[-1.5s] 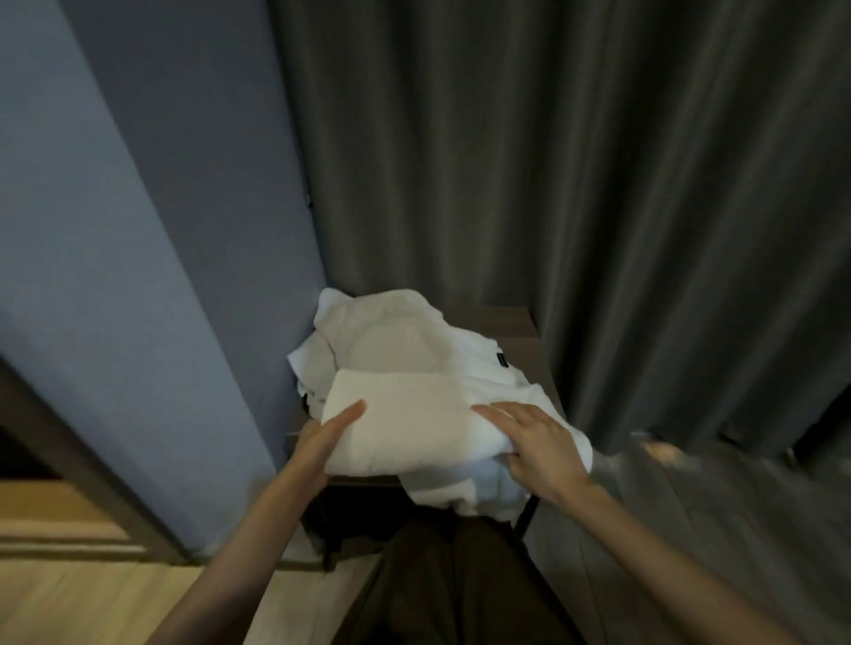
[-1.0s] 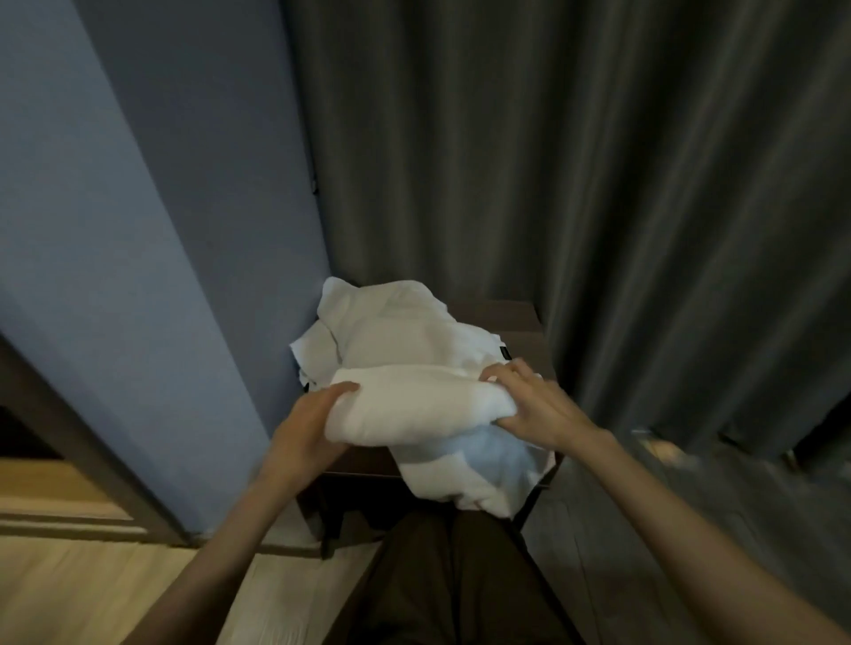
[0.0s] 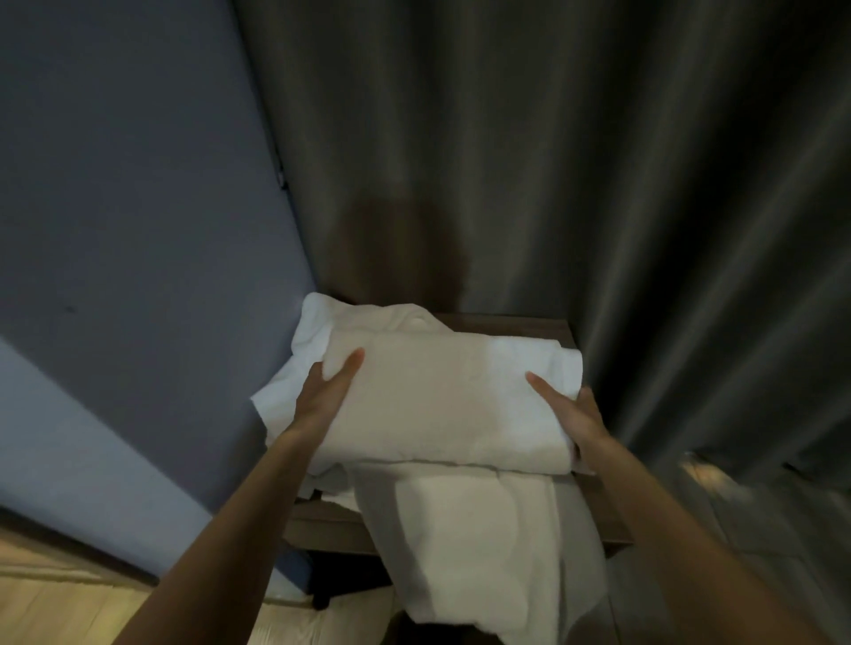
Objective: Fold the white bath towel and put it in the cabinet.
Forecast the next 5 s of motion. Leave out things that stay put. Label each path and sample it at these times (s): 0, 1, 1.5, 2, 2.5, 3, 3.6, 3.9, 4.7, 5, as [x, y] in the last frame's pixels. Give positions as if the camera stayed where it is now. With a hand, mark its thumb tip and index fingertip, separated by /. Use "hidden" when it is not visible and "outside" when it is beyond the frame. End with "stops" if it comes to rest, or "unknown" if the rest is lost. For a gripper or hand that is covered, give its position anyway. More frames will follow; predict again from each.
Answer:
folded white bath towel: [448, 400] [455, 365] [471, 256] [278, 405] hidden hidden outside outside outside outside
left hand: [360, 346]/[330, 358] [348, 321]/[330, 346] [295, 216]/[284, 276] outside unknown
right hand: [525, 373]/[558, 383] [544, 330]/[573, 348] [605, 197]/[622, 221] [472, 261]/[493, 258] outside outside outside outside outside outside

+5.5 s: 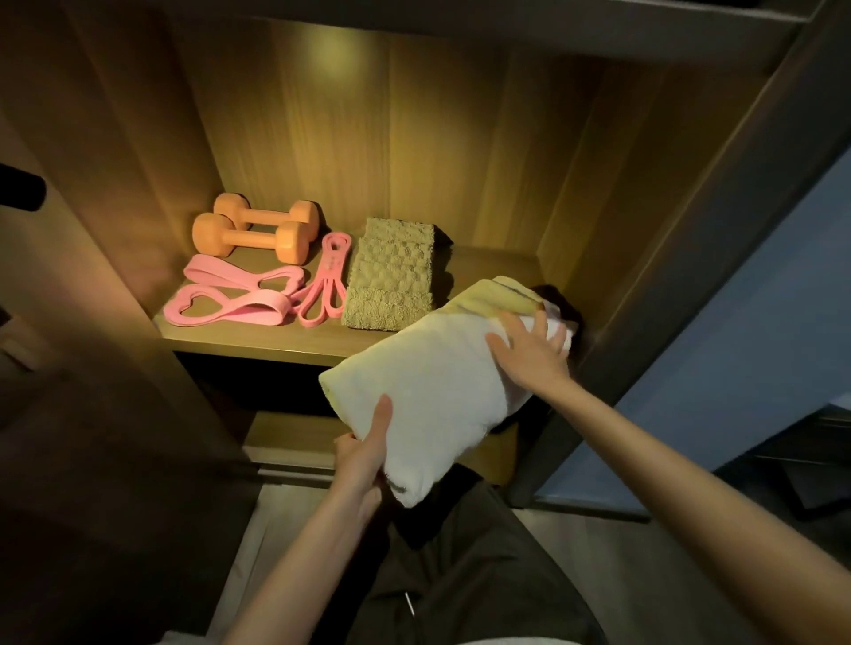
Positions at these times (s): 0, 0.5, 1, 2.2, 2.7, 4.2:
folded white bath towel: [439, 379] [478, 350] [506, 295] [516, 284] [511, 273] [543, 225]
left hand: [391, 395]/[388, 421] [485, 398]/[468, 403] [525, 350]/[495, 347] [501, 358]/[498, 305] [509, 344]/[506, 291] [553, 273]/[547, 248]
right hand: [489, 332]/[499, 314] [512, 308]/[518, 296] [535, 329]/[540, 295] [527, 359]/[526, 313] [509, 349]/[519, 296] [611, 273]/[588, 243]

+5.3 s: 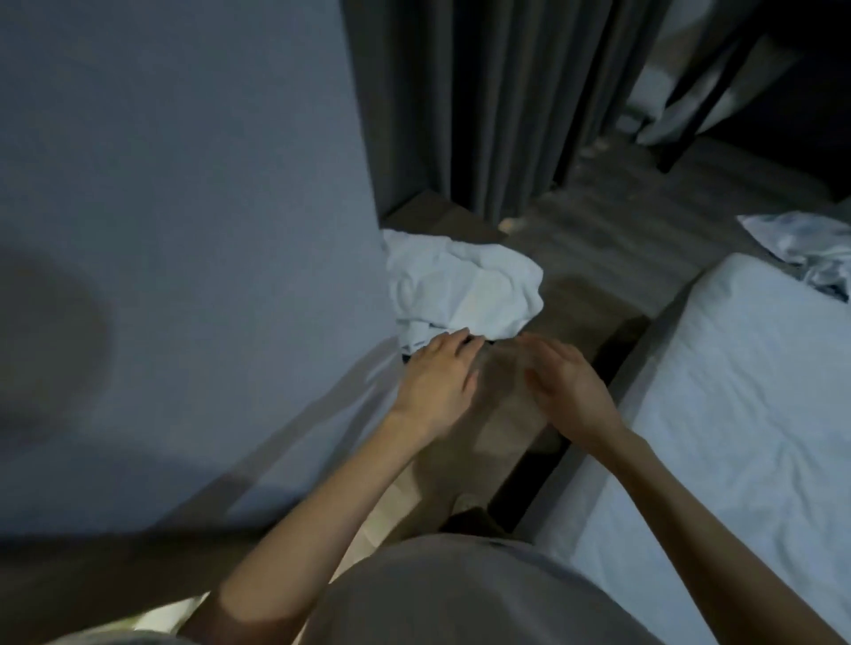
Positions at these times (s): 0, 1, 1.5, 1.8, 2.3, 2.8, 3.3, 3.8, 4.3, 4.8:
white bath towel with gold embroidery: [459, 286] [459, 286] [459, 286] [459, 286] [455, 281] [469, 278] [459, 282] [478, 271] [548, 204] [598, 233]
left hand: [476, 367]/[478, 334] [466, 226]/[450, 216] [429, 304]/[403, 306] [421, 335]/[411, 329] [445, 328]/[422, 333] [441, 336]/[423, 329] [467, 372]/[445, 346] [474, 312]/[441, 299] [475, 232]/[464, 227] [576, 159]/[540, 134]
right hand: [530, 375]/[517, 345] [528, 197]/[514, 200] [480, 258]/[460, 260] [451, 311]/[439, 306] [459, 285]/[451, 286] [491, 223]/[488, 218] [485, 333]/[461, 318] [479, 252]/[470, 257] [579, 75]/[561, 84] [571, 127]/[566, 127]

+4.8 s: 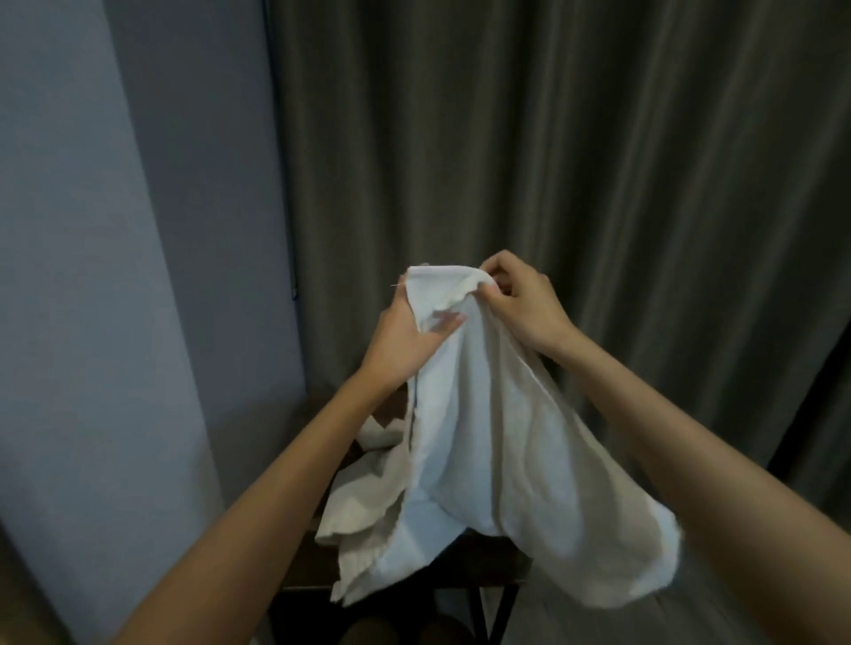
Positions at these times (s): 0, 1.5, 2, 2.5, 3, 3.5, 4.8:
white bath towel with gold embroidery: [485, 446] [442, 459] [427, 447] [430, 409] [457, 320] [428, 430] [412, 454]
left hand: [465, 313]/[431, 270] [410, 281]/[429, 301] [372, 258]/[372, 290] [324, 213]/[337, 228] [266, 63]/[284, 81] [262, 189]/[278, 210] [358, 246]/[352, 256]
right hand: [476, 280]/[476, 282] [431, 287]/[438, 287] [438, 358]/[443, 364] [511, 367]/[547, 378] [589, 85]/[632, 111] [518, 309]/[542, 334] [550, 343]/[543, 328]

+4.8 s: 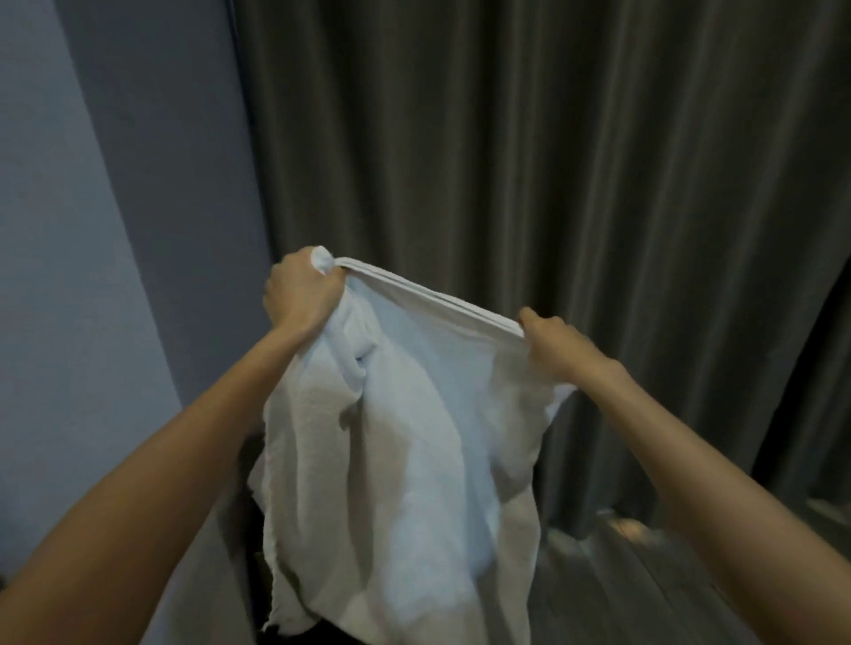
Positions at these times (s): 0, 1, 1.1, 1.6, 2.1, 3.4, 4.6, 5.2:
white bath towel with gold embroidery: [406, 465] [400, 553] [410, 552] [415, 561] [416, 559] [557, 428] [416, 436] [410, 405]
left hand: [337, 265]/[332, 276] [386, 377]/[372, 392] [402, 385]/[392, 405] [380, 361]/[418, 399] [419, 398]/[432, 404] [440, 210]/[433, 218] [314, 261]/[311, 269] [342, 331]/[338, 335]
right hand: [531, 347]/[524, 333] [429, 364]/[448, 370] [422, 366]/[439, 376] [413, 413]/[418, 385] [470, 381]/[458, 369] [714, 195]/[709, 183] [527, 264]/[531, 263] [478, 327]/[477, 327]

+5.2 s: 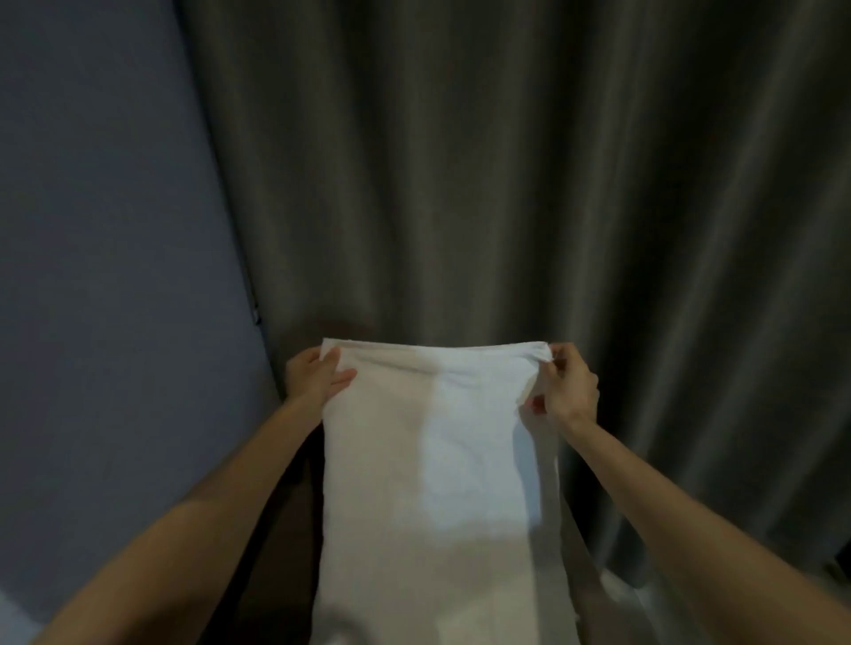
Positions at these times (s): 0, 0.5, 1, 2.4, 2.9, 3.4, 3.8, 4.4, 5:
white bath towel with gold embroidery: [441, 505] [433, 556] [433, 556] outside outside outside outside outside outside
left hand: [337, 354]/[332, 356] [417, 466]/[409, 434] [405, 545]/[403, 520] outside outside outside outside outside outside
right hand: [545, 355]/[543, 354] [481, 457]/[477, 425] [474, 547]/[466, 504] outside outside outside outside outside outside

